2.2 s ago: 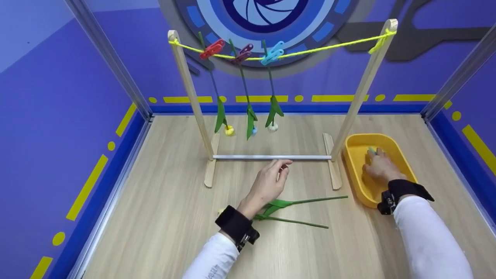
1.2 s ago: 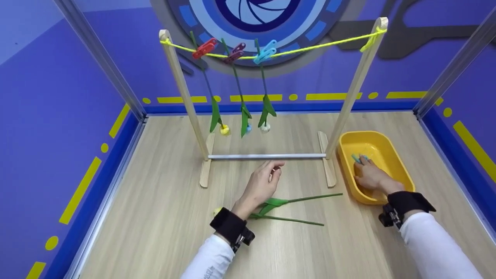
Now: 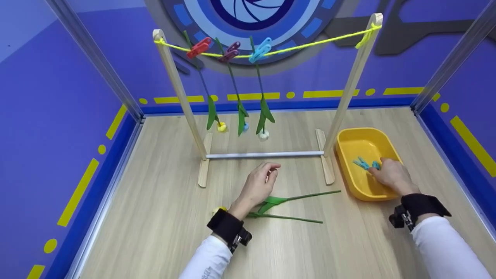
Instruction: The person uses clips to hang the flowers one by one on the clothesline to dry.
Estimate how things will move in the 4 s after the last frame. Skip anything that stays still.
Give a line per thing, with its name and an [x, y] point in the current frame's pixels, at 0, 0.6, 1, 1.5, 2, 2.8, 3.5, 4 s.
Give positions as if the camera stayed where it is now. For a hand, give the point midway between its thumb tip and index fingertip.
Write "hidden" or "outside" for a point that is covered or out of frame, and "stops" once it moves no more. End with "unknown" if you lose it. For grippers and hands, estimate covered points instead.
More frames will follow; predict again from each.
light blue clothespin: [376, 165] [374, 166] [373, 153] [339, 158] [309, 174] [305, 178] [300, 179] [298, 178]
left hand: [281, 171] [291, 177] [298, 178] [301, 176] [304, 175] [303, 180] [296, 181] [292, 177]
right hand: [376, 169] [380, 176] [375, 158] [341, 162] [312, 179] [309, 180] stops

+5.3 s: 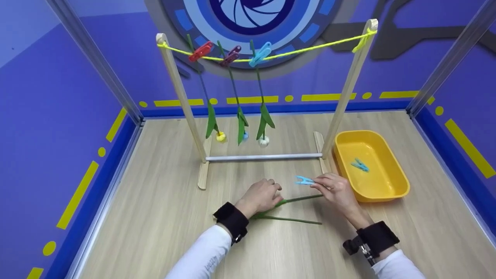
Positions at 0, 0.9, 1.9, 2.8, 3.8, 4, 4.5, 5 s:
light blue clothespin: [305, 181] [309, 179] [315, 176] stops
pink artificial tulip: [285, 201] [285, 200] [266, 188] [246, 174] [266, 144] [273, 138] [281, 118] [281, 113]
left hand: [284, 196] [281, 202] [265, 194] [248, 183] [272, 155] [279, 148] [288, 128] [288, 123]
right hand: [313, 185] [317, 185] [323, 182] stops

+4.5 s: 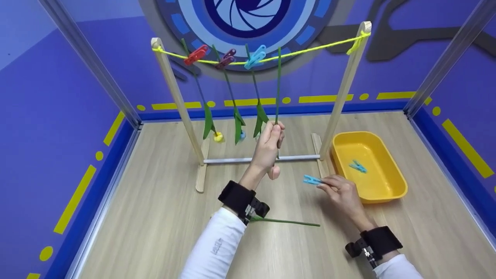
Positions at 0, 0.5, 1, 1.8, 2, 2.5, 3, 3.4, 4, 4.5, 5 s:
light blue clothespin: [312, 181] [311, 180] [315, 173] [322, 117] [319, 103] [306, 71] [293, 52] [287, 54] [285, 60] [283, 61] [285, 55]
right hand: [321, 186] [320, 186] [324, 177] [330, 123] [329, 110] [318, 73] [309, 49] [302, 48] [296, 53] [294, 56] [301, 54]

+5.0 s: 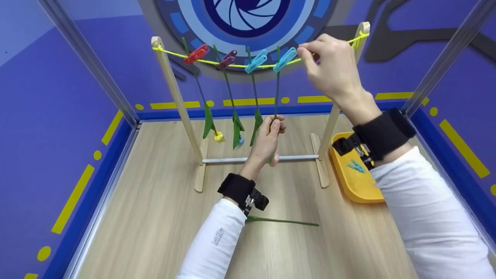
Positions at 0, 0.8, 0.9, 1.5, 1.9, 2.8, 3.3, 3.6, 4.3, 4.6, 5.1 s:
light blue clothespin: [356, 167] [356, 167] [356, 167] [356, 167] [356, 167] [351, 162] [351, 161] [351, 161] [327, 156] [308, 167] [288, 173]
left hand: [284, 123] [275, 134] [275, 138] [267, 162] [267, 170] [266, 177] [270, 180] [268, 180] [274, 179] [279, 179] [289, 178]
right hand: [301, 54] [316, 114] [319, 119] [348, 142] [353, 153] [353, 170] [351, 173] [351, 165] [329, 151] [311, 159] [294, 169]

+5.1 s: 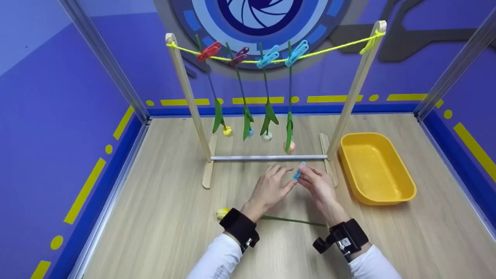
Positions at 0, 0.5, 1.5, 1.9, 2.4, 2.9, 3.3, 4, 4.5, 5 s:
light blue clothespin: [298, 172] [296, 173] [285, 172] [286, 176] [284, 184] [284, 188] [286, 184] [295, 185] [298, 183] [302, 184]
left hand: [297, 177] [296, 180] [283, 176] [283, 180] [282, 188] [282, 191] [277, 181] [270, 197] [273, 211] [270, 219]
right hand: [302, 168] [300, 171] [308, 176] [296, 178] [288, 187] [289, 192] [295, 188] [304, 188] [307, 189] [310, 191]

